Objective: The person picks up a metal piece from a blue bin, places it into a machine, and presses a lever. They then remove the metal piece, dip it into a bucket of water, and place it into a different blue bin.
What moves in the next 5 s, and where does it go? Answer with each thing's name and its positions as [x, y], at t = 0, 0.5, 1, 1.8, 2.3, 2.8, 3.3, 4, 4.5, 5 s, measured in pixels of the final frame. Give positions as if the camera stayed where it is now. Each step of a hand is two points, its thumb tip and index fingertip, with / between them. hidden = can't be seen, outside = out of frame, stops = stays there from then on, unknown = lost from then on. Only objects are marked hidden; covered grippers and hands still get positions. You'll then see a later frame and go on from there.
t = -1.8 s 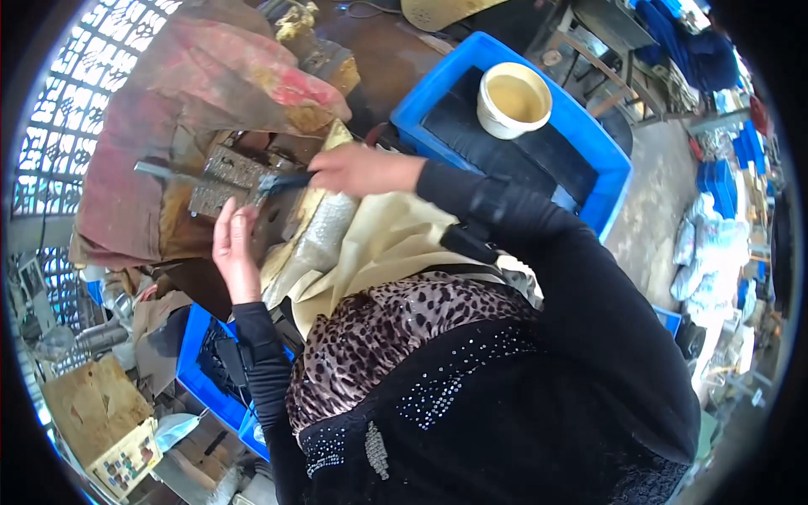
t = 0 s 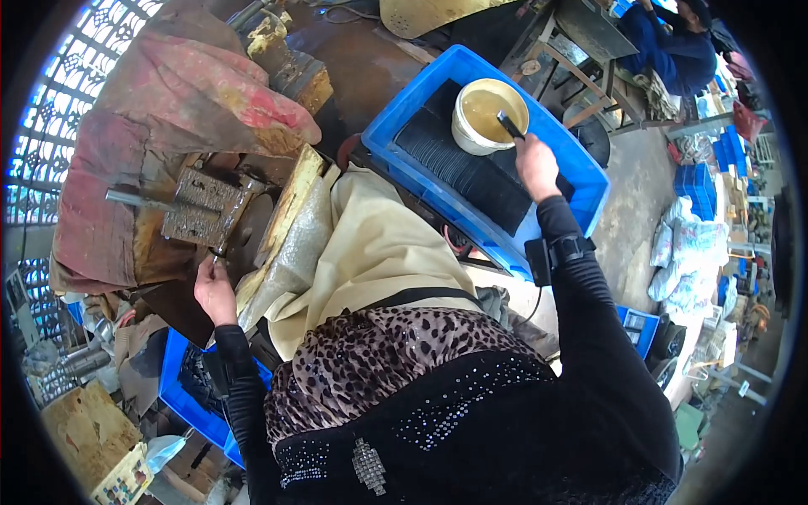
bunch of dark metal pieces: [510, 126] [545, 175] [536, 215] hidden hidden hidden hidden hidden hidden hidden
metal lever with clamp plate: [158, 205] [158, 205] [158, 205] [158, 205] [158, 205] [158, 205] [158, 205] [170, 196] [182, 184] [181, 182]
left hand: [217, 264]/[213, 256] [216, 263]/[212, 256] [217, 263]/[214, 256] [217, 261]/[216, 255] [219, 255]/[219, 250] [231, 260]/[229, 257] [237, 246]/[236, 247] [244, 239]/[244, 243] [203, 287]/[193, 277] [211, 362]/[208, 358]
right hand: [515, 144]/[520, 148] [543, 187]/[538, 196] [523, 230]/[526, 238] [522, 227]/[530, 235] [512, 238]/[521, 242] [510, 205]/[517, 207] [163, 160]/[167, 132] [121, 172]/[137, 141] [128, 160]/[142, 129] [129, 157]/[143, 125]

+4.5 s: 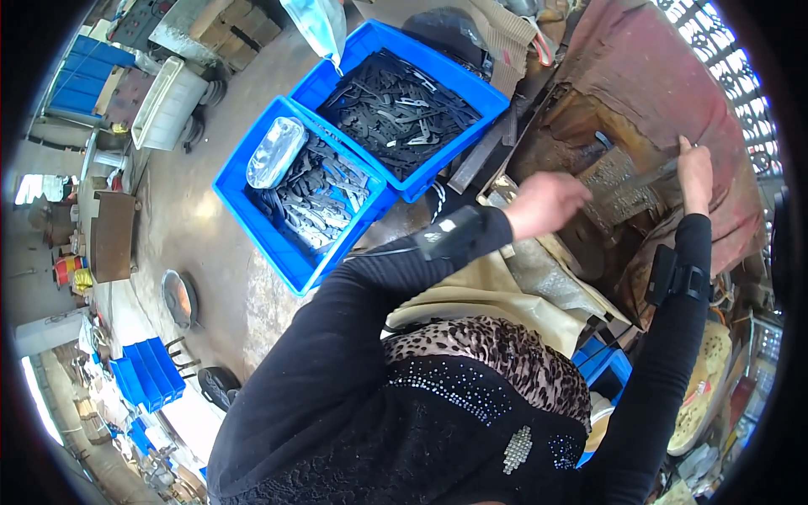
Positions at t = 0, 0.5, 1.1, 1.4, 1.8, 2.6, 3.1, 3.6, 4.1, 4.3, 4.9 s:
metal lever with clamp plate: [644, 182] [646, 181] [651, 180] [654, 176] [646, 222] [581, 273] [583, 278] [582, 277] [579, 273] [574, 268] [651, 194]
flat dark metal piece: hidden hidden hidden hidden hidden [587, 184] [650, 258] [558, 316] [541, 317] [534, 315] [697, 160]
flat dark metal piece: hidden hidden [401, 104] [444, 77] [586, 117] [574, 169] [605, 183] [589, 202] [588, 201] [585, 200] hidden
left hand: [575, 201]/[586, 193] [415, 111]/[418, 107] [400, 113]/[401, 109] [444, 87]/[455, 71] [555, 134]/[574, 131] [562, 181]/[552, 180] [586, 204]/[607, 197] [565, 184]/[583, 193] [559, 180]/[580, 190] [565, 186]/[582, 197] [441, 131]/[459, 119]
right hand: [683, 135]/[695, 154] [686, 138]/[699, 159] [685, 138]/[699, 163] [685, 139]/[696, 154] [648, 222]/[660, 230] [554, 311]/[568, 294] [627, 265]/[627, 253] [545, 326]/[559, 301] [543, 321]/[554, 299] [539, 318]/[550, 298] [689, 171]/[690, 163]

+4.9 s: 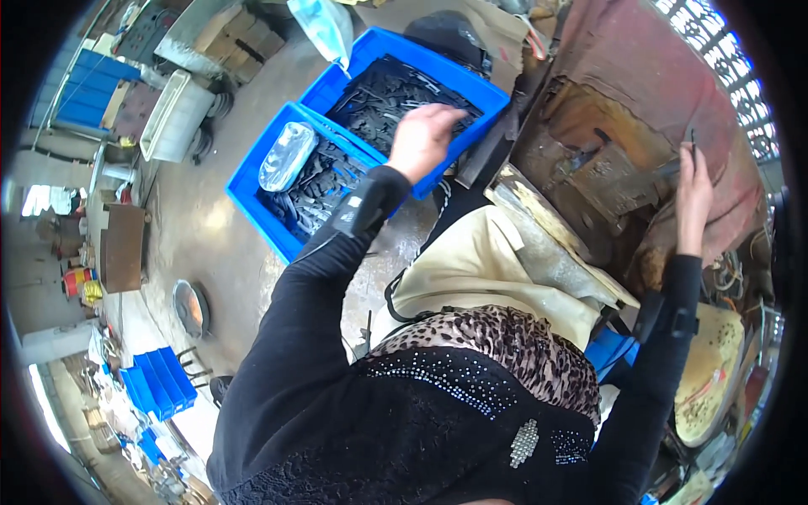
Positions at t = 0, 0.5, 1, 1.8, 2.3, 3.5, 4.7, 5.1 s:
metal lever with clamp plate: [651, 177] [645, 164] [646, 156] stops
flat dark metal piece: [693, 141] [697, 113] [681, 206] [653, 251] [647, 241] stops
flat dark metal piece: hidden hidden hidden hidden [324, 151] [585, 161] stops
left hand: [448, 128]/[464, 116] [319, 175]/[322, 167] [352, 199]/[355, 188] [354, 193]/[354, 191] [325, 176]/[325, 160] [555, 169]/[575, 169] stops
right hand: [687, 152]/[687, 145] [689, 119]/[689, 114] [674, 211]/[675, 206] [651, 253]/[650, 254] [643, 249]/[643, 253] stops

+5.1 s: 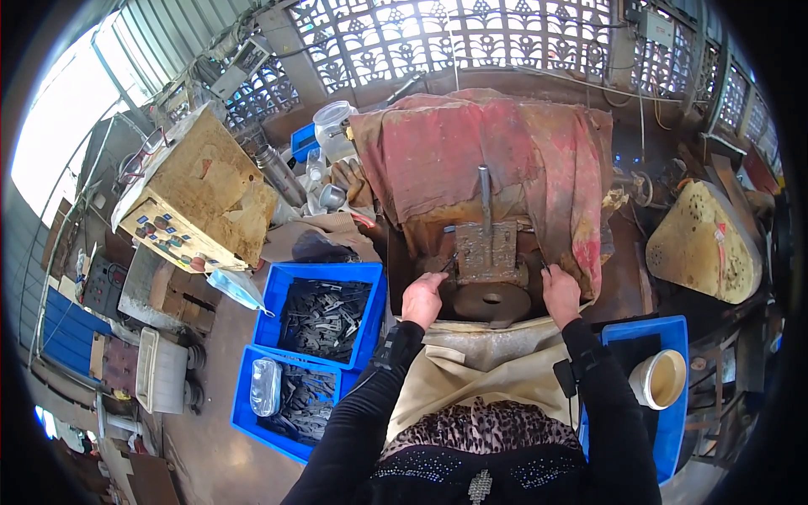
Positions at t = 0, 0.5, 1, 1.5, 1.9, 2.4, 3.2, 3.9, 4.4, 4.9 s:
metal lever with clamp plate: [486, 215] [486, 215] [487, 214] [478, 230] [479, 232] [482, 230] [485, 217] [484, 226] [467, 230] [467, 237]
flat dark metal piece: [544, 261] [528, 209] [472, 154] [457, 153] [461, 155] [467, 155] [473, 149] [465, 152] [451, 156] [451, 158]
right hand: [545, 272]/[551, 276] [523, 215]/[530, 207] [471, 163]/[479, 158] [464, 165]/[470, 168] [470, 165]/[477, 169] [471, 168]/[479, 171] [474, 162]/[484, 161] [468, 162]/[476, 166] [462, 166]/[464, 170] [465, 167]/[464, 171]

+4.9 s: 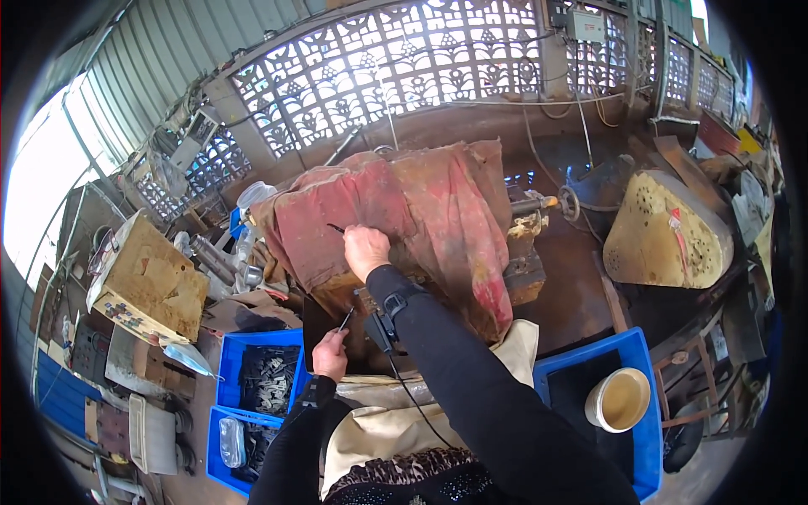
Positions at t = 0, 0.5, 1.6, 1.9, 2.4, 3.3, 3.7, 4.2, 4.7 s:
metal lever with clamp plate: [369, 298] [370, 298] [377, 293] [369, 293] [374, 315] [384, 360] [400, 375] [395, 385] [395, 385]
flat dark metal piece: [337, 229] [336, 230] [350, 223] [342, 222] [335, 223] [357, 385] [381, 420] [420, 330] [401, 364]
flat dark metal piece: hidden hidden hidden hidden hidden hidden hidden [393, 338] [398, 361]
flat dark metal piece: [346, 318] [347, 319] [357, 321] [350, 317] [340, 319] [354, 308] [365, 316] [383, 330] [361, 308]
left hand: [340, 346]/[346, 331] [339, 348]/[346, 333] [349, 348]/[356, 333] [341, 346]/[350, 331] [336, 345]/[344, 329] [348, 328]/[356, 316] [368, 335]/[366, 336] [386, 352]/[384, 352] [352, 328]/[360, 311]
right hand: [351, 235]/[353, 238] [352, 235]/[354, 237] [355, 235]/[364, 235] [348, 233]/[356, 234] [346, 234]/[348, 234] [381, 400]/[380, 390] [401, 420]/[389, 406] [408, 326]/[404, 331] [395, 379]/[398, 374]

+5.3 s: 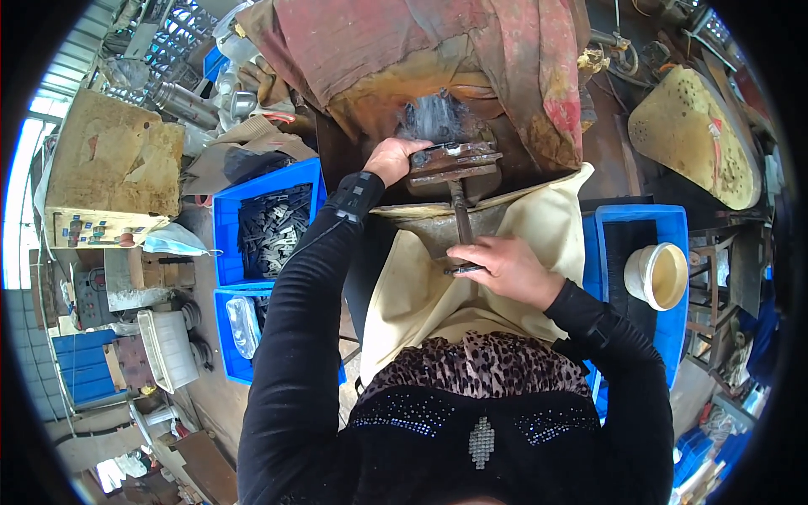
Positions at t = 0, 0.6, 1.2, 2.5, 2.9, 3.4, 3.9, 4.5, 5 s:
metal lever with clamp plate: [460, 208] [433, 142] [429, 98] [436, 71] stops
flat dark metal piece: [463, 269] [441, 127] [405, 29] [419, 4] [482, 42] [545, 119] [549, 122] [533, 124] [545, 106]
left hand: [406, 157]/[430, 145] [350, 171]/[351, 162] [326, 229]/[323, 231] [268, 256]/[268, 250] [256, 294]/[255, 288] [268, 272]/[266, 264] [288, 314]/[285, 306] [287, 316]/[283, 308] [293, 315]/[292, 310]
right hand: [463, 279]/[454, 254] [435, 145]/[433, 116] [404, 43]/[410, 32] [412, 20]/[422, 15] [486, 55]/[489, 44] [545, 126]/[545, 116] [548, 129]/[547, 119] [537, 132]/[539, 123] [541, 120]/[544, 114]

